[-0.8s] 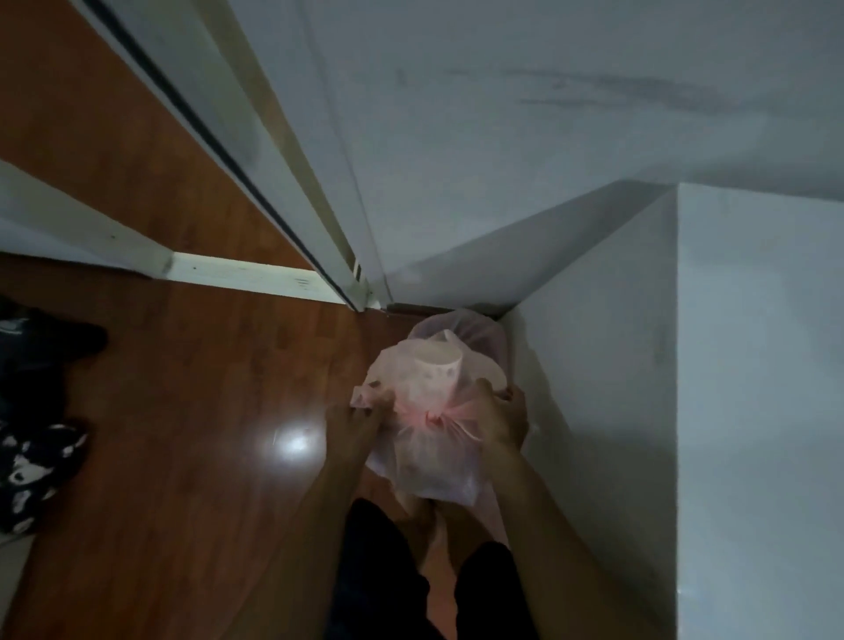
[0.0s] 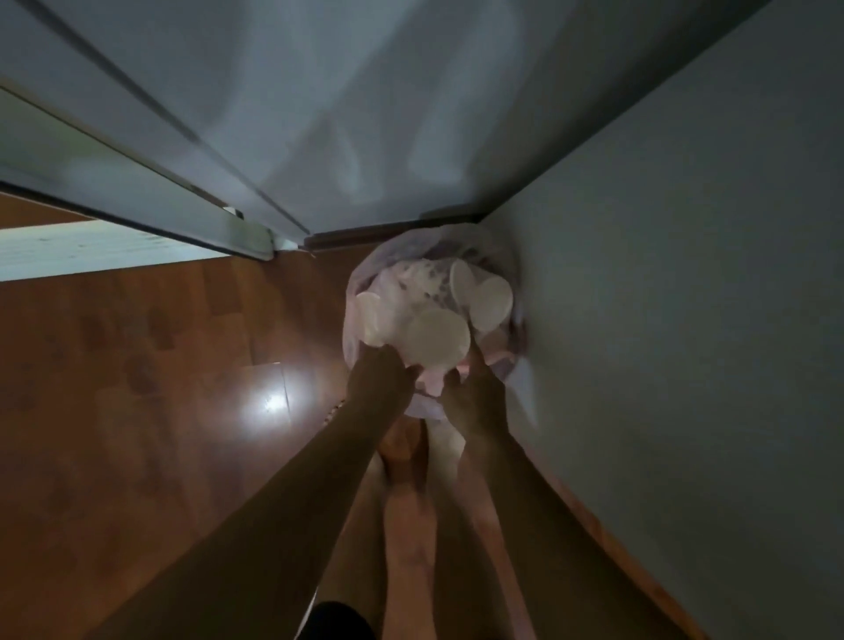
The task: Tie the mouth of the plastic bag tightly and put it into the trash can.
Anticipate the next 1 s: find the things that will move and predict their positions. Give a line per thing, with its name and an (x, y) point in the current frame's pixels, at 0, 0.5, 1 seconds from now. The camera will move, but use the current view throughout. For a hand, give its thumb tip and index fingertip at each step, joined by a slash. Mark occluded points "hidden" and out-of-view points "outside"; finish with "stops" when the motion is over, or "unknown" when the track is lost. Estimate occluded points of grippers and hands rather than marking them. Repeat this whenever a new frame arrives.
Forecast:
pink plastic bag filled with paper cups: (430, 327) (432, 314) (431, 310)
right hand: (449, 369)/(460, 338) (433, 309)/(451, 314) (431, 321)/(446, 322)

